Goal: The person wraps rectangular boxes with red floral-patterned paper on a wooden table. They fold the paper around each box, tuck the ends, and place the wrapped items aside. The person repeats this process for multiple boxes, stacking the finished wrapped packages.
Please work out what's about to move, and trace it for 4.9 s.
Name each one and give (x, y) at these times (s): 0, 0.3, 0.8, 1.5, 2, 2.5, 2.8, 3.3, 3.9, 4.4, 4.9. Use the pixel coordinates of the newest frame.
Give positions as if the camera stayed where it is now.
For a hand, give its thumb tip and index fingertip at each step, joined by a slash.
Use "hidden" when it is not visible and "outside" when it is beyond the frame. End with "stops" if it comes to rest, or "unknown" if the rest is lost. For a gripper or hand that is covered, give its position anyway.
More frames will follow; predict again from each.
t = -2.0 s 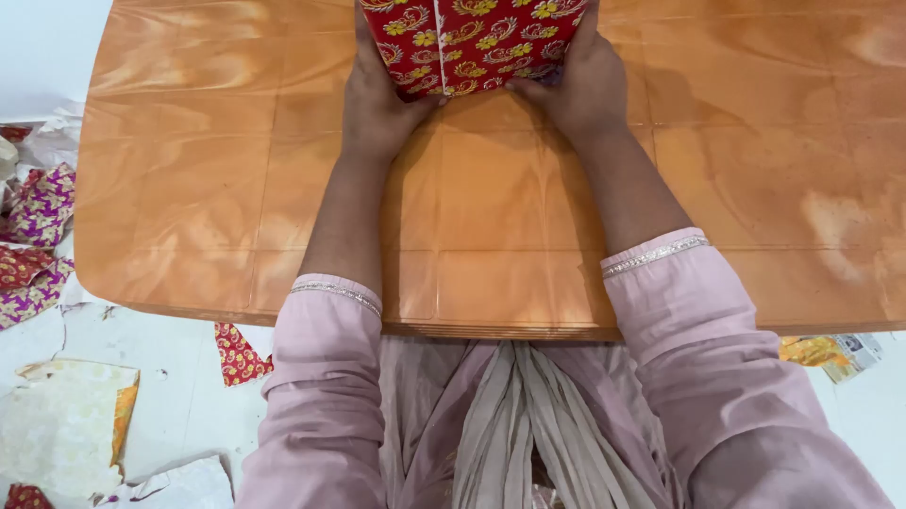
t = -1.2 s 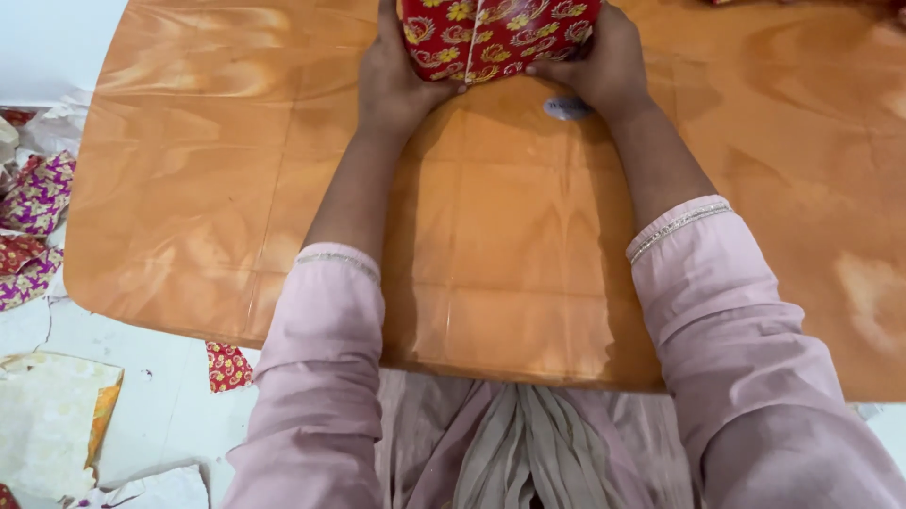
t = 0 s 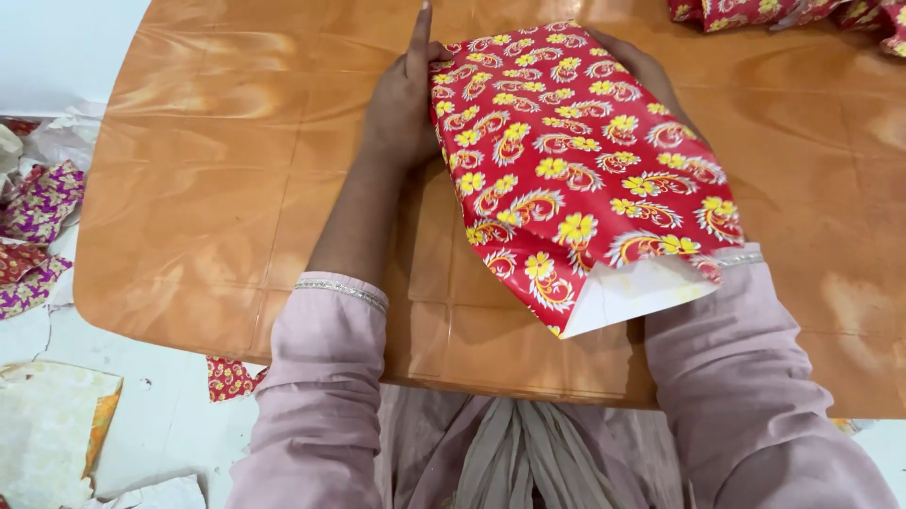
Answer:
box wrapped in red floral paper: (559, 156) (548, 165) (509, 162) (501, 141) (493, 124) (476, 168) (474, 163) (503, 156) (502, 153) (507, 103) (508, 120)
left hand: (472, 104)/(422, 8) (467, 113)/(418, 16) (396, 90)/(399, 41) (424, 37)/(395, 10) (415, 42)/outside (476, 36)/(446, 41) (464, 27)/(438, 31) (485, 7)/(453, 1) (460, 146)/(392, 124) (431, 108)/(396, 77) (510, 213)/(480, 113)
right hand: (584, 92)/(579, 64) (590, 87)/(572, 107) (551, 102)/(541, 114) (545, 78)/(545, 96) (533, 82)/(567, 78) (516, 99)/(554, 76) (513, 84)/(548, 50) (529, 108)/(565, 62) (575, 103)/(602, 86) (596, 97)/(602, 77) (540, 228)/(549, 104)

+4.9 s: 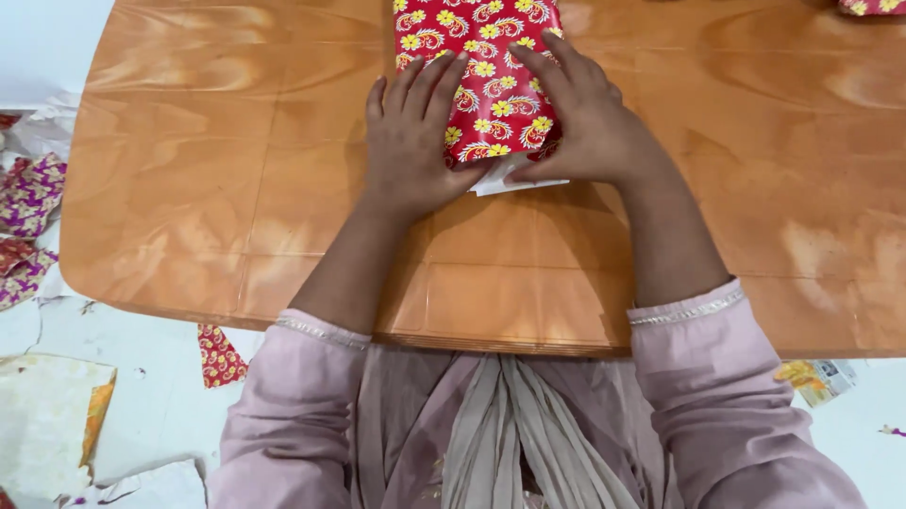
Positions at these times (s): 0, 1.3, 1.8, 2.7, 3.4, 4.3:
box wrapped in red floral paper: (484, 68) (475, 73) (476, 79) (480, 91) stops
left hand: (491, 166)/(455, 57) (439, 148)/(412, 87) (409, 147)/(396, 90) (399, 150)/(393, 112) (402, 159)/(374, 111) (389, 148)/(374, 93)
right hand: (521, 181)/(524, 51) (566, 157)/(570, 90) (574, 155)/(568, 96) (572, 146)/(580, 91) (563, 145)/(571, 81) (577, 142)/(582, 83)

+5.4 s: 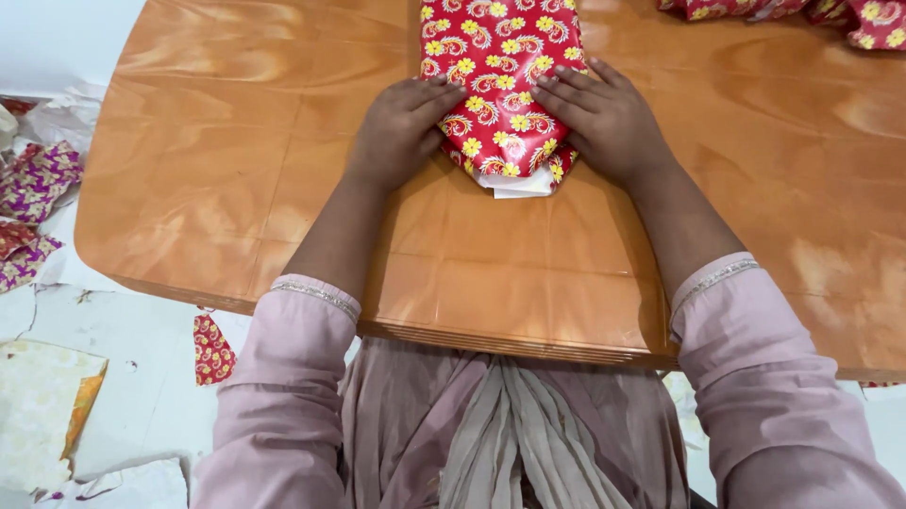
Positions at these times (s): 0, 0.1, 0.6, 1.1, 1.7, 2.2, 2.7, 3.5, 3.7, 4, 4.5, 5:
box wrapped in red floral paper: (501, 68) (504, 76) (511, 89) (502, 75) (496, 38) (494, 13) (496, 25) (496, 23) stops
left hand: (437, 125)/(461, 93) (440, 124)/(462, 95) (449, 123)/(473, 105) (460, 138)/(481, 118) (461, 160)/(481, 144) (474, 185)/(474, 143) (473, 188)/(473, 168) (475, 137)/(458, 140) (474, 136)/(457, 139) (477, 145)/(459, 143) (477, 142)/(459, 142) (483, 167)/(462, 160)
right hand: (560, 123)/(538, 92) (562, 122)/(539, 98) (563, 128)/(544, 112) (549, 139)/(534, 122) (542, 153)/(520, 135) (539, 161)/(525, 143) (553, 208)/(527, 137) (571, 175)/(525, 136) (564, 171)/(527, 134) (565, 176)/(535, 138) (569, 173)/(540, 130) (572, 171)/(563, 153)

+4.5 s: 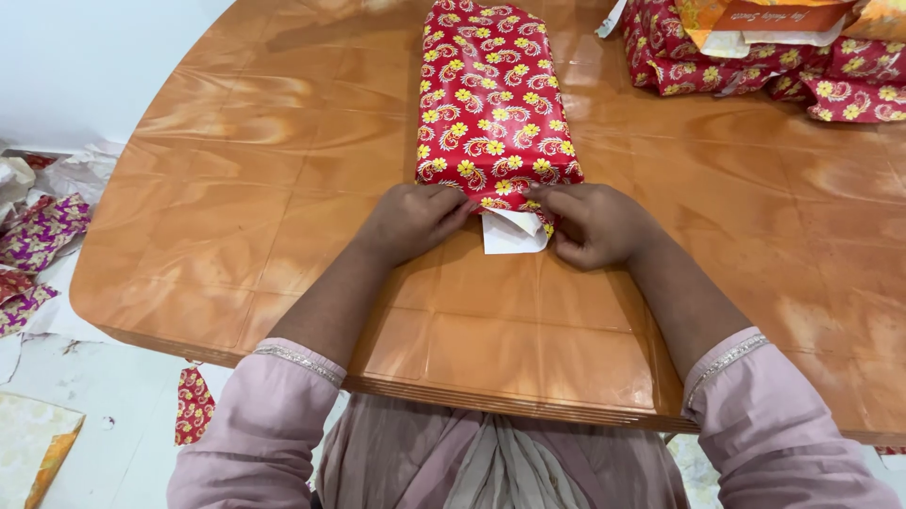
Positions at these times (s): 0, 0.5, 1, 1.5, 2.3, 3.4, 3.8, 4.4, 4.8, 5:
box wrapped in red floral paper: (493, 102) (496, 100) (492, 102) (489, 103) (492, 102) (549, 93) (569, 162) (533, 237) (538, 252) (531, 249)
left hand: (472, 207)/(455, 206) (477, 229)/(458, 222) (487, 227)/(492, 205) (472, 213)/(482, 199) (479, 218)/(476, 159) (478, 135)/(491, 80) outside (485, 109)/(479, 107) (485, 122)/(484, 116) (489, 118)/(485, 114)
right hand: (558, 238)/(530, 198) (560, 236)/(552, 219) (555, 197)/(549, 189) (545, 218)/(532, 197) (545, 189)/(537, 184) (612, 141)/(620, 96) outside (557, 108)/(563, 87) (563, 125)/(562, 106) (544, 120)/(550, 93)

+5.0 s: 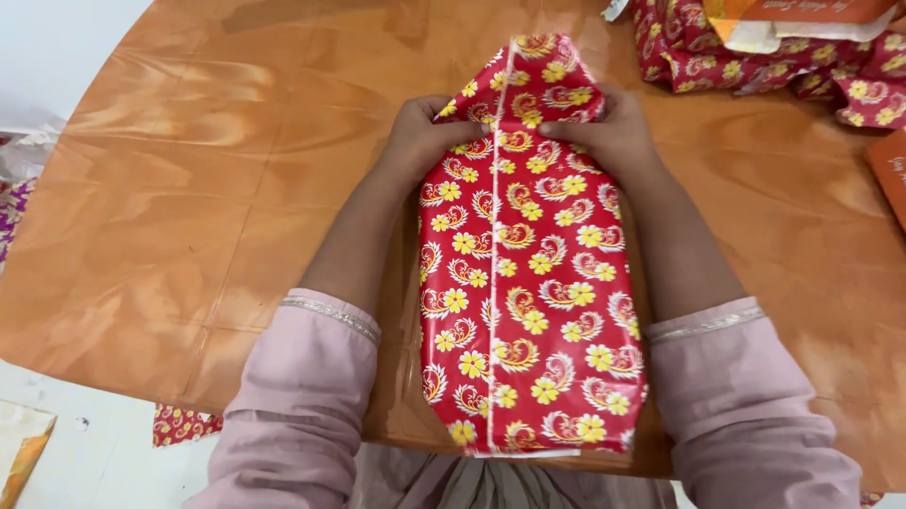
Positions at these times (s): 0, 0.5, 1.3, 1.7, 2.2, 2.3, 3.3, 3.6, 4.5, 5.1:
box wrapped in red floral paper: (527, 276) (524, 290) (523, 291) (531, 300) (525, 300) (525, 299) (517, 319) (519, 316) (544, 273) (532, 31)
left hand: (483, 127)/(479, 120) (494, 141)/(481, 115) (480, 143)/(476, 123) (489, 145)/(498, 135) (480, 221)/(495, 186) (481, 229)/(494, 188) (480, 453)/(506, 431) (492, 429)/(500, 415) (456, 369)/(499, 352) (447, 40)/outside
right hand: (547, 130)/(555, 97) (529, 143)/(566, 65) (561, 140)/(552, 125) (565, 166)/(523, 154) (555, 226)/(518, 159) (549, 240)/(519, 162) (525, 261)/(518, 173) (522, 262)/(516, 172) (607, 220)/(532, 142) (578, 185)/(553, 109)

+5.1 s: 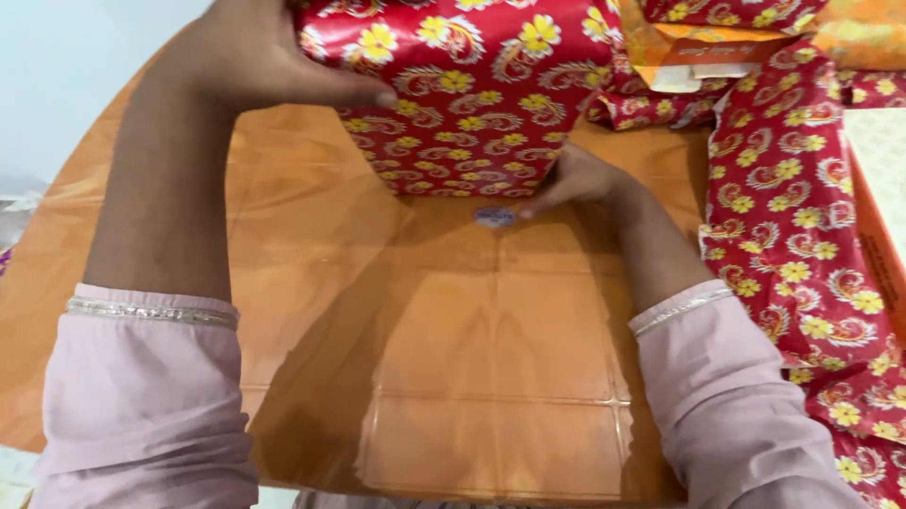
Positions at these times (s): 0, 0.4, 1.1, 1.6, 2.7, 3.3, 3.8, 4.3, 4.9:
box wrapped in red floral paper: (464, 92) (458, 89) (511, 93) (532, 87) (509, 44) (515, 40) (515, 63) stops
cream and orange sweets box: (881, 191) (881, 191) (881, 191) (881, 191) (881, 191) (881, 191) (881, 191) (881, 191) outside
left hand: (385, 106)/(401, 11) outside (441, 1)/(442, 26) outside/(437, 21) (522, 99)/(539, 65) (522, 130)/(550, 67) (581, 287)/(573, 221) (590, 284)/(569, 228) (585, 290)/(572, 239)
right hand: (537, 216)/(508, 151) (535, 171)/(529, 127) (590, 86)/(579, 97) (589, 69)/(588, 85) (578, 84)/(573, 83) (549, 82)/(583, 96) (494, 117)/(535, 63) (755, 357)/outside (825, 197)/outside

